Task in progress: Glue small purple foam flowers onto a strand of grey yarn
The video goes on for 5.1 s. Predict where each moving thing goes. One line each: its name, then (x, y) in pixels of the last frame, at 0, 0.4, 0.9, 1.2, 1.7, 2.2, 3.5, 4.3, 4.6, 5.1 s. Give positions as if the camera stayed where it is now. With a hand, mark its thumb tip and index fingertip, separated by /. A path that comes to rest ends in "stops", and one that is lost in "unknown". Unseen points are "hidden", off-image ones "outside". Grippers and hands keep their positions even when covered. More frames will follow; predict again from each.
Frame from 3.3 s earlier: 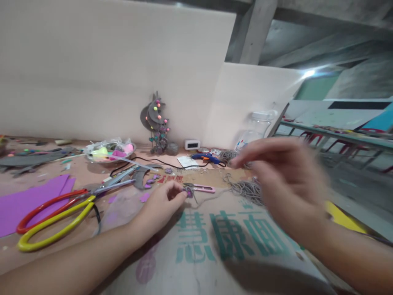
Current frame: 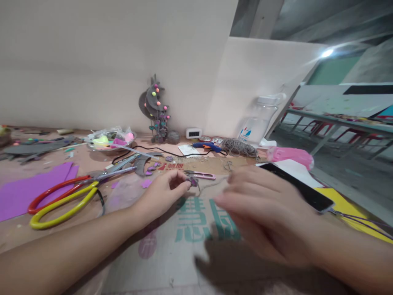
small purple foam flower with grey yarn: (192, 182) (193, 183) (194, 182) (194, 184) (193, 185) (191, 189) (192, 179) (187, 173) stops
left hand: (192, 183)/(189, 186) (192, 183)/(189, 187) (194, 185)/(193, 183) (193, 184)/(192, 188) (192, 181)/(194, 183) (193, 183)/(193, 191) (190, 180)/(189, 184) (185, 176)/(186, 176) (183, 175)/(184, 176) (187, 178)/(186, 178)
right hand: (232, 211)/(213, 211) (205, 174)/(200, 177) (199, 183)/(197, 185) (198, 183)/(196, 187) (197, 186)/(196, 187) (196, 190)/(196, 191) (201, 180)/(198, 173) (208, 173)/(204, 166) (207, 173)/(202, 166) (205, 177)/(201, 168)

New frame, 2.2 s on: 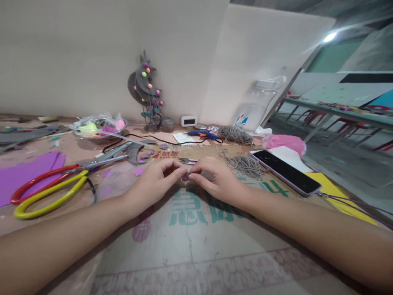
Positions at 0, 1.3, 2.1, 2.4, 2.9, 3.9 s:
small purple foam flower with grey yarn: (185, 175) (187, 165) (181, 160) (181, 159) (183, 161) (185, 165)
pink thread snips: (191, 161) (197, 163) (199, 156) (199, 156) (196, 160) (196, 162)
left hand: (187, 169)/(187, 177) (184, 166)/(184, 170) (179, 162)/(180, 162) (177, 162)/(178, 162) (181, 164)/(180, 165) (183, 167)/(180, 169)
right hand: (191, 175)/(190, 177) (196, 166)/(193, 160) (203, 159)/(199, 152) (202, 159)/(197, 152) (200, 163)/(195, 155) (198, 164)/(192, 155)

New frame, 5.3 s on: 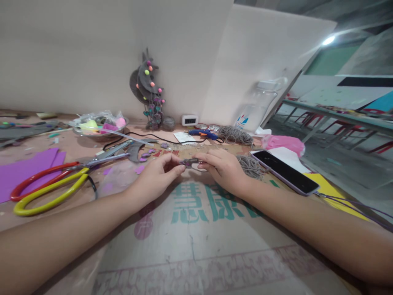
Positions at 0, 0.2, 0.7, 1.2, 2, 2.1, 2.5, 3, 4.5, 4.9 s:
small purple foam flower with grey yarn: (187, 164) (186, 163) (181, 155) (172, 148) (187, 160) (183, 157) (180, 154) (183, 157) (188, 176) (190, 173)
left hand: (185, 167)/(184, 168) (185, 165)/(183, 167) (180, 158)/(178, 160) (173, 149)/(172, 153) (185, 162)/(184, 164) (182, 158)/(181, 161) (180, 156)/(178, 160) (183, 161)/(181, 160) (177, 172)/(190, 171) (183, 172)/(196, 164)
right hand: (199, 164)/(194, 158) (200, 163)/(194, 153) (203, 156)/(197, 144) (199, 185)/(198, 181) (189, 175)/(190, 178) (191, 174)/(193, 177) (200, 202)/(201, 195) (194, 186)/(201, 182) (192, 171)/(196, 180) (193, 168)/(194, 173)

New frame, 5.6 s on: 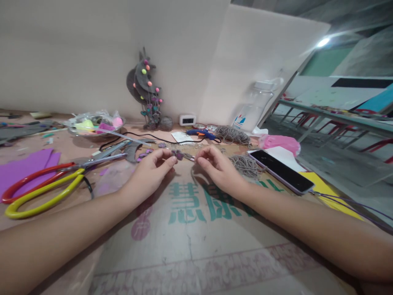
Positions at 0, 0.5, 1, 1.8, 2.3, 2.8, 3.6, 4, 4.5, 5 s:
small purple foam flower with grey yarn: (178, 155) (179, 156) (181, 158) (180, 158) (181, 158) (181, 158) (181, 157) (182, 160) (185, 159) (184, 166)
right hand: (198, 158)/(198, 160) (198, 160)/(200, 167) (197, 171)/(191, 172) (200, 157)/(203, 158) (204, 153)/(208, 164) (198, 177)/(190, 183) (252, 227)/(212, 234) (193, 151)/(191, 152) (188, 159)/(191, 166) (185, 164)/(186, 171)

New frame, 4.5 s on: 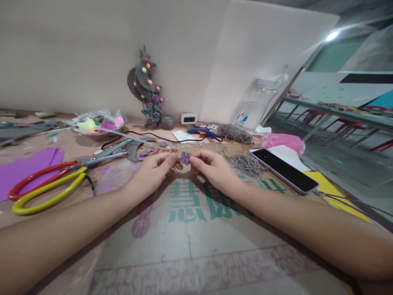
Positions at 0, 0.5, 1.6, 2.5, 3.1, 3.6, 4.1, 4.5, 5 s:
small purple foam flower with grey yarn: (185, 158) (184, 164) (185, 161) (186, 163) (190, 167) (193, 169) (190, 171) (178, 156) (183, 158)
left hand: (180, 155)/(183, 163) (182, 160)/(181, 163) (183, 165)/(184, 170) (184, 164)/(187, 160) (186, 166)/(190, 165) (189, 176)/(191, 165) (188, 174)/(193, 168) (179, 153)/(181, 164) (182, 158)/(179, 168)
right hand: (188, 158)/(191, 165) (186, 163)/(186, 169) (188, 159)/(190, 167) (191, 163)/(188, 161) (190, 163)/(187, 159) (190, 164)/(187, 156) (191, 171)/(182, 161) (190, 159)/(188, 159) (188, 160)/(187, 163)

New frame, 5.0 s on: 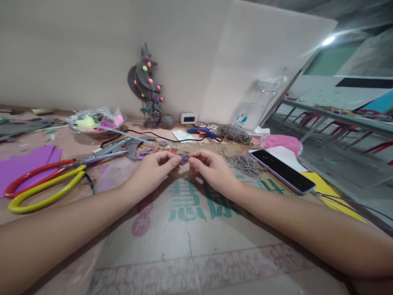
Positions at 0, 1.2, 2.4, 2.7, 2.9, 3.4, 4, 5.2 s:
small purple foam flower with grey yarn: (184, 157) (186, 163) (186, 168) (186, 165) (189, 168) (160, 143) (147, 148) (147, 148)
left hand: (183, 157)/(180, 167) (184, 163)/(182, 172) (186, 164)/(185, 169) (184, 162)/(186, 168) (186, 170)/(187, 175) (158, 144)/(156, 151) (139, 158)/(146, 160) (135, 168)/(140, 168)
right hand: (188, 159)/(188, 162) (188, 159)/(189, 164) (187, 161)/(188, 166) (189, 158)/(191, 163) (193, 151)/(193, 162) (191, 153)/(190, 161) (186, 163)/(185, 169) (185, 167)/(183, 173)

